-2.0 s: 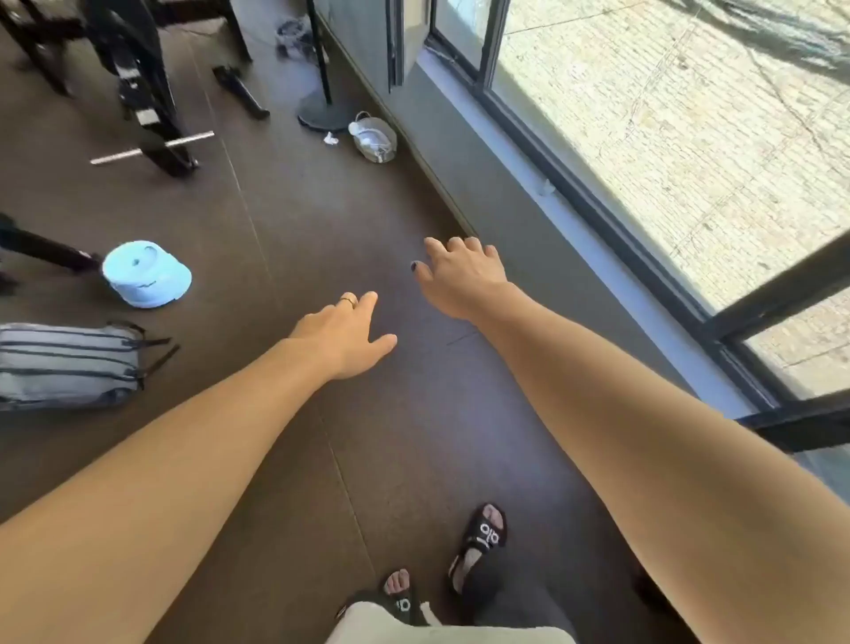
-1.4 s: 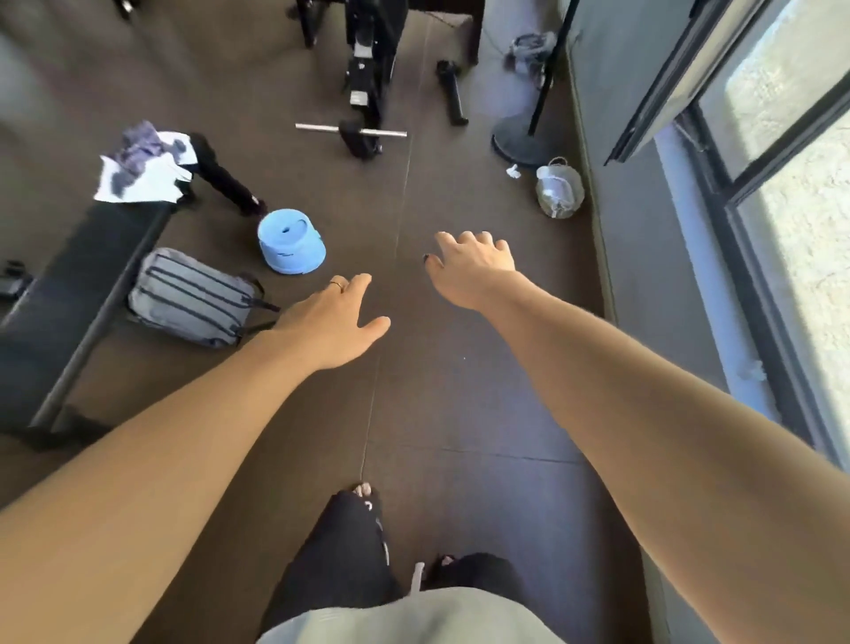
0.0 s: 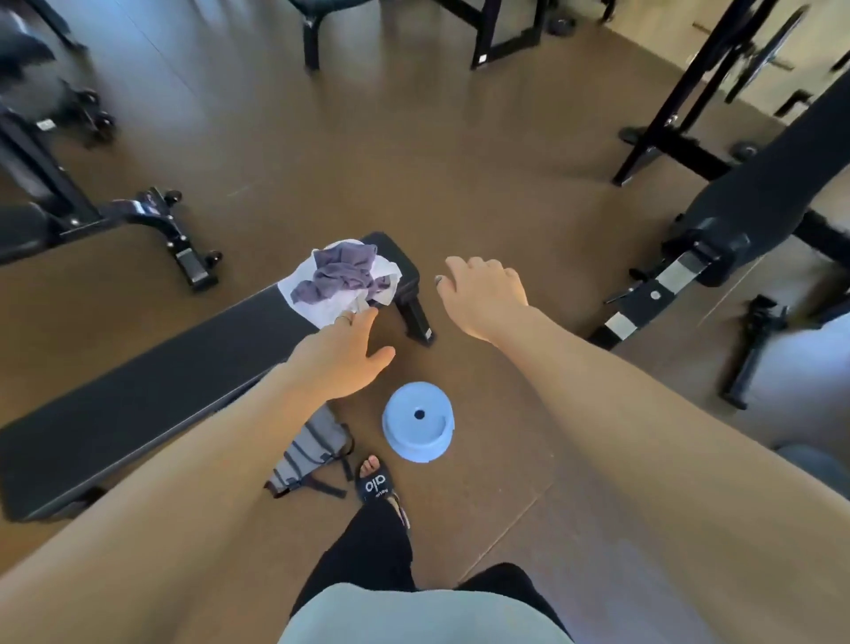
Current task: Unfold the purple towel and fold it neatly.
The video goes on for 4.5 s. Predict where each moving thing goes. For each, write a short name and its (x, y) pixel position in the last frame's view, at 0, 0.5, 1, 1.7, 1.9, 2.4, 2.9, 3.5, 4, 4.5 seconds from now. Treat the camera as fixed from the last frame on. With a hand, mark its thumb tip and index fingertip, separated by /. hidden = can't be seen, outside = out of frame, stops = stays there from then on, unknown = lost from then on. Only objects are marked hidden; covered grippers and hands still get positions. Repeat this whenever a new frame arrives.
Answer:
purple towel: (341, 270) (341, 270) (341, 270) (341, 270) (346, 270) (345, 278) (329, 272) (308, 266) (286, 276) (226, 306)
left hand: (390, 344)/(374, 306) (337, 238)/(322, 224) (357, 199)/(335, 191) (343, 268)/(327, 258) (343, 273)/(334, 268) (341, 275)/(330, 269) (307, 254)/(308, 264) (297, 266)/(289, 256) (264, 272)/(259, 271) (162, 325)/(162, 336)
right hand: (446, 274)/(453, 272) (370, 183)/(377, 185) (363, 167)/(364, 169) (329, 249)/(330, 253) (327, 258)/(330, 262) (325, 258)/(329, 262) (318, 255)/(319, 255) (332, 259)/(323, 247) (309, 261)/(301, 254) (255, 264)/(244, 255)

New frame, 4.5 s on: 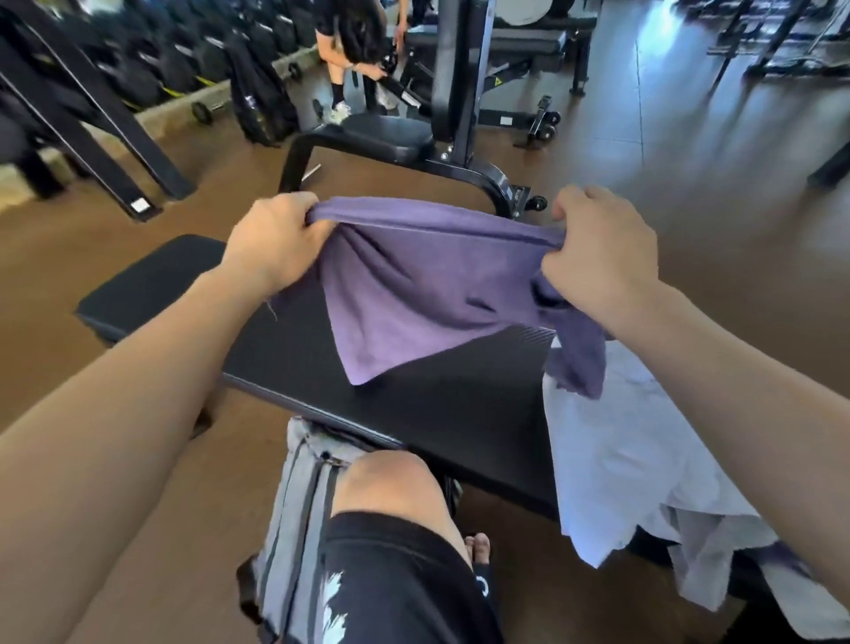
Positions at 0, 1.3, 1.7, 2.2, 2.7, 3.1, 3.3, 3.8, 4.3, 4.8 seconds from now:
purple towel: (438, 276) (371, 291) (371, 342) (381, 378) (335, 359) (335, 359) (335, 359) (335, 359) (350, 345) (361, 348)
left hand: (326, 215)/(310, 233) (212, 297)/(228, 255) (212, 374)/(247, 329) (233, 322)/(226, 308) (233, 321)/(208, 305) (207, 316)/(184, 302) (206, 316)/(182, 302) (327, 308)/(313, 296) (480, 446)/(466, 446) (490, 465)/(470, 464)
right hand: (564, 247)/(561, 216) (438, 334)/(443, 332) (413, 411)/(418, 401) (347, 346)/(353, 325) (264, 287)/(278, 275) (249, 286)/(254, 264) (254, 284)/(255, 261) (416, 343)/(418, 312) (506, 340)/(516, 312) (515, 314)/(500, 303)

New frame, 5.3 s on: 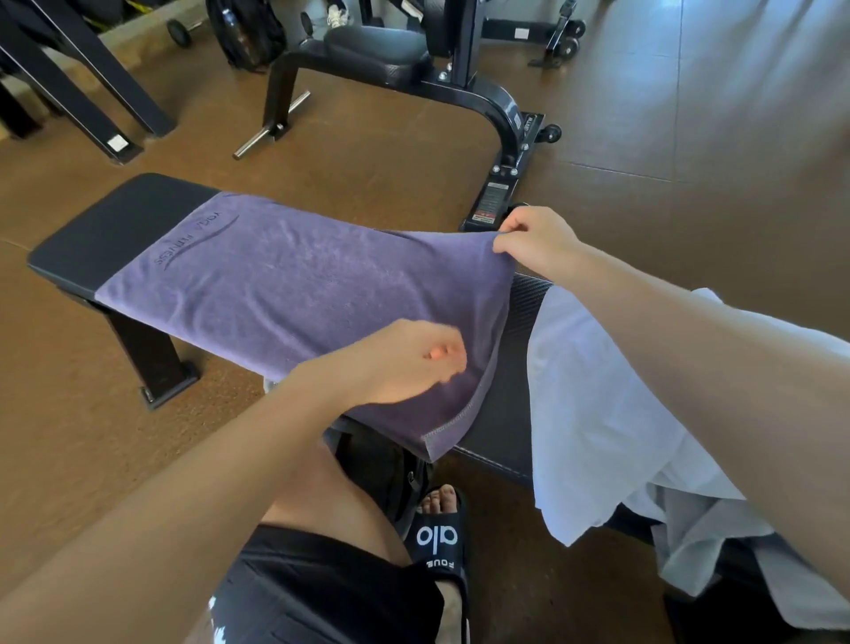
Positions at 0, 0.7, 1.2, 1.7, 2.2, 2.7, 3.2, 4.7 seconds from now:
purple towel: (325, 295) (336, 309) (339, 309) (381, 333) (339, 318) (298, 314) (310, 330) (445, 353)
left hand: (458, 354)/(462, 369) (498, 448)/(492, 345) (500, 450)/(487, 397) (562, 502)/(551, 492) (245, 332)/(216, 339) (140, 340)/(142, 353) (175, 341)/(173, 340) (553, 279)/(546, 266)
right hand: (498, 244)/(501, 244) (537, 265)/(540, 253) (556, 258)/(538, 248) (599, 263)/(591, 278) (394, 179)/(389, 176) (263, 177)/(260, 179) (289, 219)/(281, 221) (560, 268)/(555, 261)

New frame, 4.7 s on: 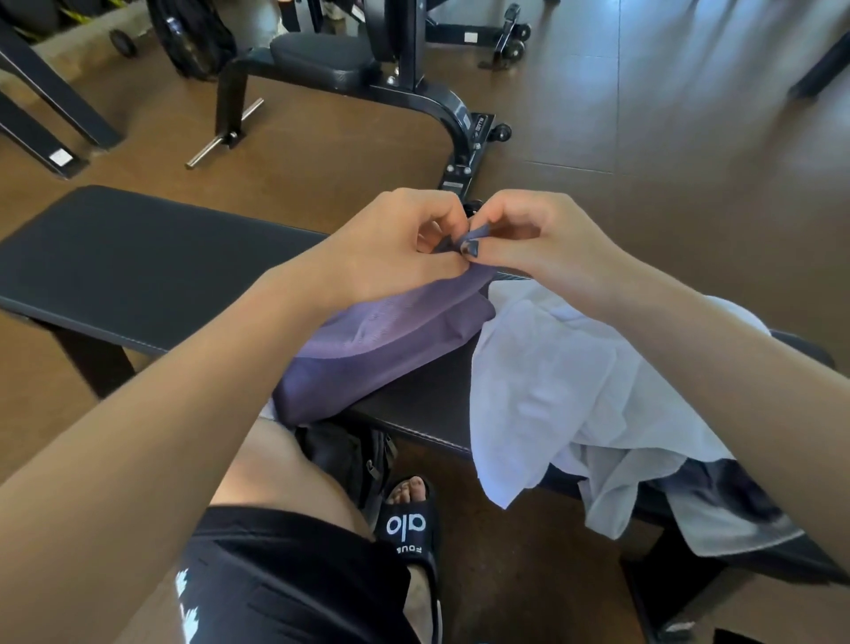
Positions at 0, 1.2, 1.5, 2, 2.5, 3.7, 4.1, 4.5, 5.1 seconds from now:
purple towel: (379, 339) (387, 338) (381, 338) (385, 334) (417, 309) (489, 179) (469, 169) (437, 117) (347, 147)
left hand: (468, 263)/(462, 251) (451, 256)/(454, 261) (440, 249)/(445, 251) (409, 273)/(377, 285) (358, 291)/(337, 295) (323, 80)/(337, 76) (281, 47)/(299, 40) outside (187, 50)/(207, 48)
right hand: (474, 253)/(470, 247) (498, 268)/(488, 246) (489, 257)/(503, 253) (506, 221)/(521, 223) (586, 195)/(594, 201) (694, 58)/(732, 35) (684, 39)/(662, 47) outside (527, 36)/(514, 39)

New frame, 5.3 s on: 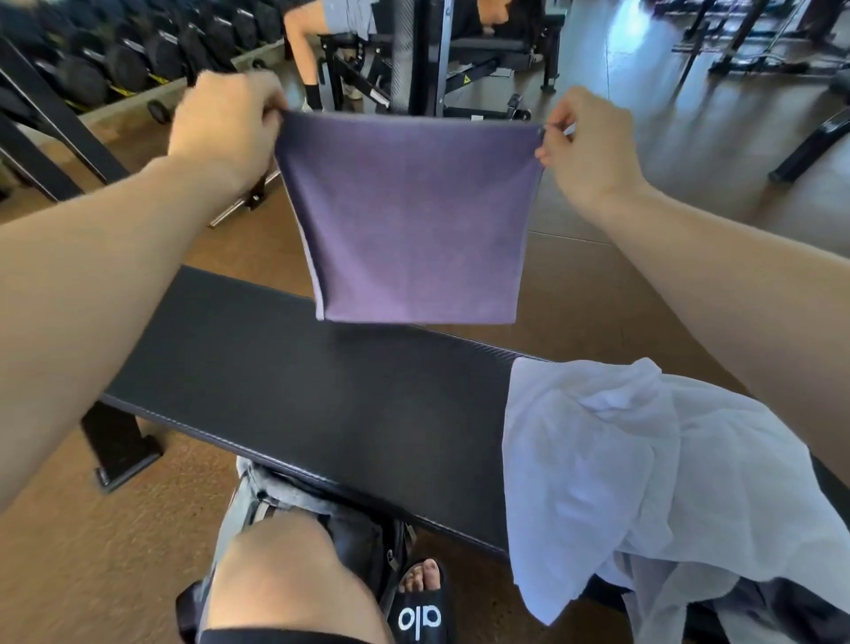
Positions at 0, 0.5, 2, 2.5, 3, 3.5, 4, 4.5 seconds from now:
purple towel: (412, 216) (384, 375) (364, 409) (366, 402) (366, 405) (364, 407) (364, 407) (370, 396)
left hand: (269, 113)/(280, 107) (227, 408)/(246, 402) (308, 291)/(308, 301) (319, 279)/(317, 284) (307, 291)/(318, 283) (299, 286)/(309, 286) (301, 302)/(310, 287) (462, 534)/(466, 482)
right hand: (565, 132)/(547, 136) (467, 445)/(471, 457) (411, 357)/(424, 328) (412, 356)/(425, 327) (412, 356)/(425, 327) (411, 358)/(424, 328) (410, 356)/(423, 326) (472, 340)/(484, 325)

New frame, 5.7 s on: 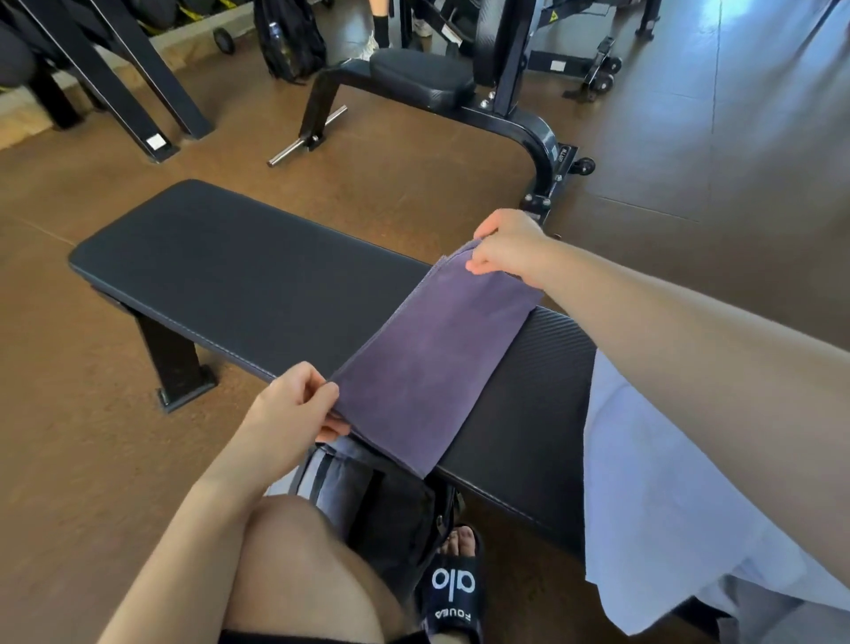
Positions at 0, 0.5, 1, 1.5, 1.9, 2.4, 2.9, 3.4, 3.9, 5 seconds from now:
purple towel: (432, 359) (428, 367) (418, 367) (414, 367) (415, 368) (430, 338) (437, 357) (465, 382) (465, 369) (463, 354)
left hand: (327, 386)/(323, 401) (325, 402)/(323, 419) (314, 398)/(310, 416) (307, 393)/(305, 413) (312, 397)/(307, 416) (309, 397)/(302, 396) (326, 419)/(351, 408) (405, 506)/(413, 479) (431, 476)/(435, 473) (434, 407)/(439, 383)
right hand: (479, 264)/(477, 253) (457, 247)/(463, 262) (452, 244)/(455, 254) (447, 252)/(448, 252) (441, 255)/(448, 245) (397, 404)/(389, 380) (446, 478)/(428, 448) (515, 493)/(499, 468) (518, 461)/(505, 443) (522, 381)/(522, 378)

